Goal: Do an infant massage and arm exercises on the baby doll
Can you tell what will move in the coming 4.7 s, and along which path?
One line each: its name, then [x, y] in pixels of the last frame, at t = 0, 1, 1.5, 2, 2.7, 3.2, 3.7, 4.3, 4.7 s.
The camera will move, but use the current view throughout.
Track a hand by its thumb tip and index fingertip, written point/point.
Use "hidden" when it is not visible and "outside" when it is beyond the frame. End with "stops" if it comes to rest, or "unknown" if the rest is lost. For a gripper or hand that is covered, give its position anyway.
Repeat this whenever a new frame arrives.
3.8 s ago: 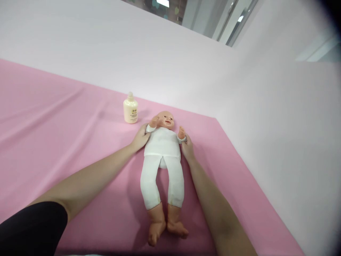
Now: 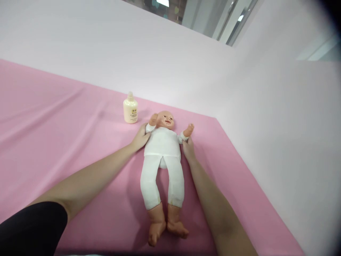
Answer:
left hand: [151, 133]/[152, 125] [146, 127]/[143, 121] [150, 134]/[156, 126] [147, 129]/[146, 122] [147, 129]/[144, 123] [151, 135]/[157, 128] [147, 128]/[145, 122] [149, 130]/[147, 124] [151, 134]/[155, 126]
right hand: [182, 140]/[181, 134] [186, 138]/[190, 131] [181, 140]/[179, 133] [187, 138]/[191, 132] unknown

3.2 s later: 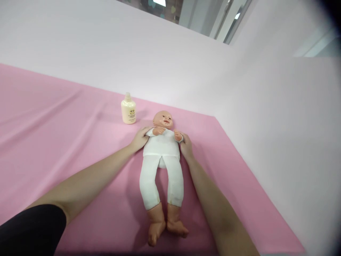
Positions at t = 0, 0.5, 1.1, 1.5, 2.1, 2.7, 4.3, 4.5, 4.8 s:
left hand: [150, 135]/[156, 128] [145, 129]/[143, 122] [147, 130]/[146, 124] [150, 134]/[153, 126] [147, 129]/[145, 123] [150, 134]/[152, 125] [149, 135]/[155, 126] [150, 133]/[152, 122] [145, 128]/[139, 119]
right hand: [180, 139]/[177, 132] [185, 137]/[186, 132] [183, 139]/[182, 134] [183, 138]/[181, 135] [184, 138]/[185, 133] [181, 139]/[180, 136] [180, 139]/[178, 134] [182, 138]/[180, 134] [189, 135]/[196, 131]

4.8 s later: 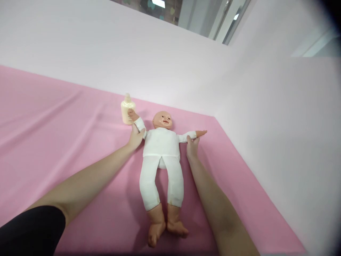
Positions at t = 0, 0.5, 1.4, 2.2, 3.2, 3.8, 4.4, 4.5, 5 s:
left hand: [145, 129]/[139, 120] [149, 134]/[153, 125] unknown
right hand: [188, 136]/[196, 131] [181, 140]/[180, 131] [180, 139]/[180, 132] [180, 139]/[177, 132] [180, 139]/[178, 133] [182, 138]/[182, 135] [182, 139]/[182, 135] [182, 139]/[183, 135] [180, 139]/[178, 136]

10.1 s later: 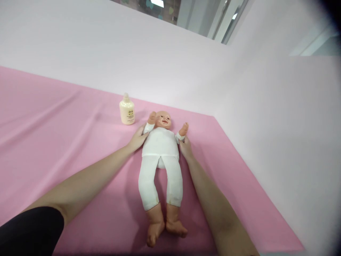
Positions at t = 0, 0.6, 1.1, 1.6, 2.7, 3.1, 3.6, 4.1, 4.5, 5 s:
left hand: [149, 132]/[149, 123] [149, 131]/[146, 121] [150, 134]/[153, 126] [151, 133]/[151, 124] [150, 134]/[152, 125] [150, 134]/[152, 125] [147, 136]/[155, 127] [150, 132]/[150, 124] [149, 130]/[147, 122] [150, 131]/[150, 124]

